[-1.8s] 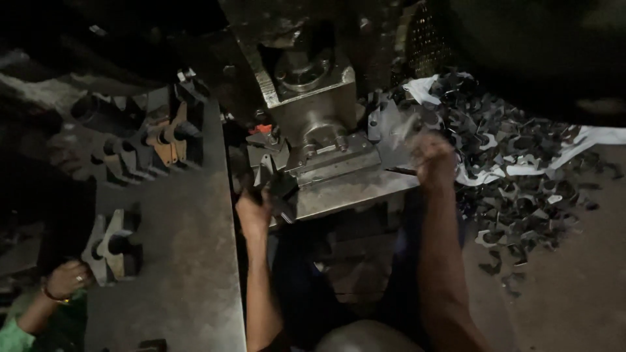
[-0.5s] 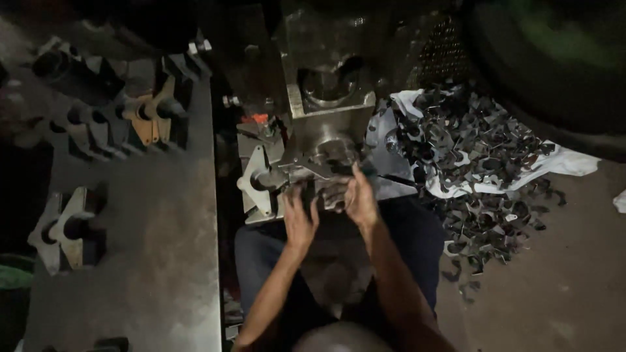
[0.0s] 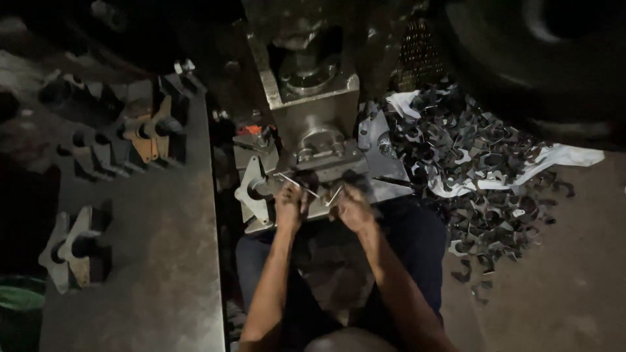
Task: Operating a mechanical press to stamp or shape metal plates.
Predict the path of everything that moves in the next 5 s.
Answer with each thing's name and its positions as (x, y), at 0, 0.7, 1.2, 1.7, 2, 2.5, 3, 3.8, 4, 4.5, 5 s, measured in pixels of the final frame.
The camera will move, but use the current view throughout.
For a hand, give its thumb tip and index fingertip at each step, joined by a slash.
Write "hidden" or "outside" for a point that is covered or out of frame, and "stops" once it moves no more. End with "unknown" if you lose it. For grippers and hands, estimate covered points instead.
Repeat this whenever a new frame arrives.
gray notched metal plate: (311, 194) (335, 177) (331, 182) (340, 178) (437, 119) hidden hidden hidden hidden hidden hidden
gray notched metal plate: (245, 193) (245, 193) (249, 188) (247, 193) (248, 195) (251, 192) (298, 207) (299, 180) (300, 181) (307, 181) (313, 197)
left hand: (302, 187)/(304, 189) (282, 209)/(278, 200) (249, 202)/(223, 200) (238, 209)/(235, 214) (245, 212)/(234, 216) (254, 208)/(234, 201) (289, 216)/(283, 222) (308, 214)/(304, 209) (305, 213)/(302, 208) (300, 209)/(288, 197) (296, 191)/(295, 187)
right hand: (342, 188)/(331, 187) (341, 198)/(338, 188) (334, 187)/(339, 176) (346, 181)/(347, 175) (438, 168)/(422, 157) (312, 225)/(306, 233) (312, 217)/(311, 229) (307, 183)/(307, 197) (308, 184)/(308, 196) (333, 177)/(312, 198) (344, 188)/(326, 181)

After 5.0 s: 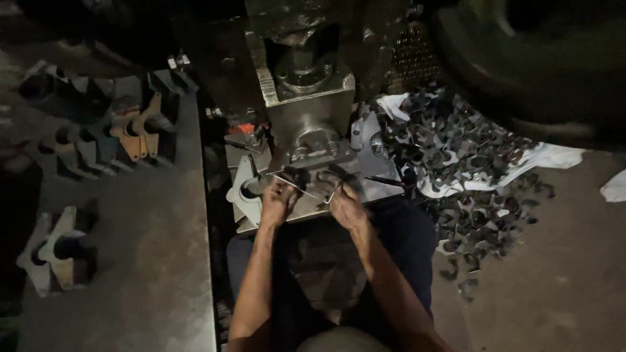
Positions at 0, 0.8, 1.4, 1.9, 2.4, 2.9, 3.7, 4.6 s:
gray notched metal plate: (308, 193) (328, 178) (320, 171) (412, 104) hidden hidden hidden hidden
gray notched metal plate: (236, 194) (243, 189) (237, 189) (293, 185) (296, 184) (303, 175) (325, 183) (317, 177)
left hand: (292, 186)/(291, 182) (243, 204)/(224, 202) (244, 201)/(236, 215) (289, 181)/(288, 195) (288, 173)/(291, 190) (309, 189)/(300, 171) (304, 208)/(306, 204) (239, 201)/(227, 214)
right hand: (341, 184)/(322, 177) (328, 196)/(324, 186) (331, 180)/(337, 164) (394, 157)/(374, 155) (313, 191)/(310, 196) (326, 183)/(315, 193) (325, 195)/(319, 189) (332, 187)/(340, 169)

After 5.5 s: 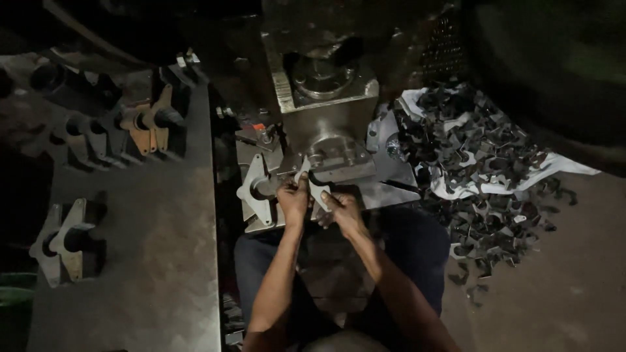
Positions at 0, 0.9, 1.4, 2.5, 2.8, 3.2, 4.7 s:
gray notched metal plate: (308, 183) (313, 173) (315, 187) (338, 162) (397, 172) hidden hidden
gray notched metal plate: (246, 192) (246, 192) (246, 192) (260, 172) (254, 182) (253, 183) (309, 191)
left hand: (305, 173)/(305, 184) (316, 196)/(301, 181) (306, 179)/(312, 175) (254, 190)/(249, 197) (247, 195)/(242, 201) (225, 193)/(237, 202) (305, 190)/(299, 197)
right hand: (323, 194)/(317, 201) (347, 175)/(334, 188) (340, 197)/(334, 196) (359, 170)/(355, 160) (386, 176)/(377, 170) (348, 196)/(343, 196) (327, 201)/(319, 216)

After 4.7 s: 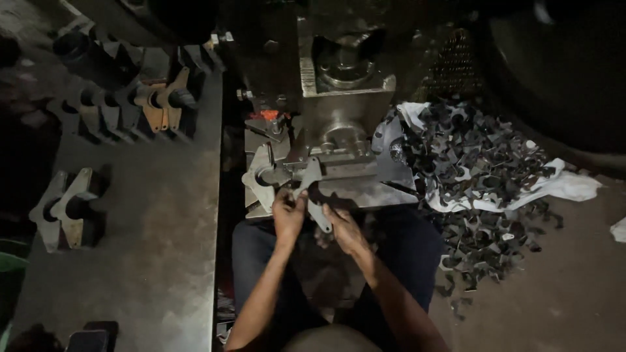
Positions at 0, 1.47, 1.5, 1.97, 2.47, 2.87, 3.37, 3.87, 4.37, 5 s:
gray notched metal plate: (309, 193) (310, 177) (313, 177) (312, 235) (305, 236) (323, 227) (361, 187) (360, 182) (364, 173) (366, 156)
left hand: (305, 192)/(297, 198) (309, 198)/(308, 185) (308, 197)/(307, 185) (298, 228)/(299, 231) (296, 234)/(298, 234) (309, 243)/(312, 229) (352, 248)/(357, 241) (360, 254)/(365, 245) (361, 256)/(365, 248) (368, 251)/(371, 242)
right hand: (326, 205)/(316, 219) (340, 199)/(330, 200) (341, 200)/(332, 199) (338, 226)/(325, 224) (344, 244)/(334, 244) (347, 259)/(337, 255) (362, 219)/(356, 214) (363, 208)/(356, 204) (356, 198)/(354, 192) (357, 179)/(357, 169)

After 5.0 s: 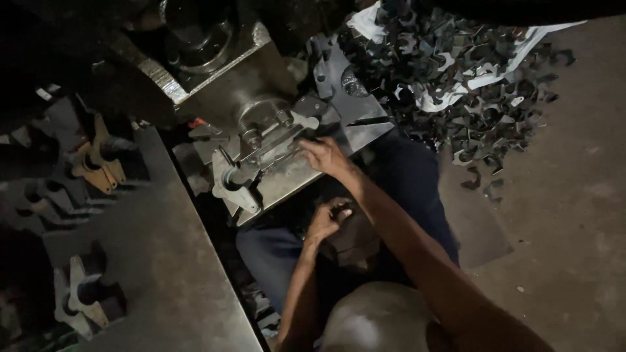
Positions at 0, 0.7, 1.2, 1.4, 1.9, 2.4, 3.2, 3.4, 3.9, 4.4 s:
gray notched metal plate: (301, 124) (288, 140) (295, 158) hidden hidden hidden hidden hidden hidden hidden
gray notched metal plate: (223, 186) (223, 186) hidden hidden hidden (288, 168) (276, 163) (288, 158) (286, 166) (305, 148)
left hand: (350, 212)/(350, 202) (316, 207)/(316, 202) unknown
right hand: (305, 151)/(299, 141) (296, 156)/(298, 130) (305, 133)/(293, 134) (351, 97)/(337, 96) (309, 197)/(304, 201) (293, 181)/(294, 190) (289, 162)/(286, 171) (306, 168)/(294, 181) (305, 181)/(297, 178) (317, 168)/(307, 159)

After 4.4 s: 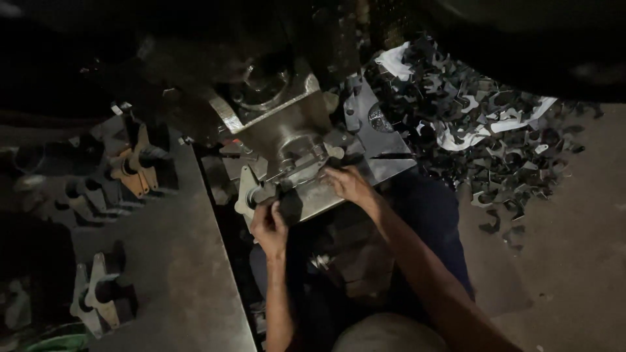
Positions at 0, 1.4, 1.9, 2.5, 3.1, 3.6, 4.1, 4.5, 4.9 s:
gray notched metal plate: (245, 198) (293, 181) (284, 176) (304, 171) (319, 166) (320, 170) (395, 83) hidden hidden
gray notched metal plate: hidden (239, 207) (239, 207) (239, 207) (239, 207) (246, 198) (267, 206) (289, 188) (287, 185)
left hand: (274, 202)/(273, 198) (281, 182)/(286, 193) (285, 195)/(285, 198) (285, 175)/(280, 166) (284, 205)/(283, 197) (245, 214)/(237, 225) (265, 209)/(264, 216) (284, 178)/(288, 192) (281, 184)/(281, 196)
right hand: (332, 175)/(323, 166) (303, 187)/(305, 199) (299, 179)/(299, 190) (324, 162)/(311, 163) (330, 180)/(322, 170) (324, 178)/(331, 156) (372, 137)/(372, 137) (304, 189)/(304, 200) (302, 184)/(300, 192)

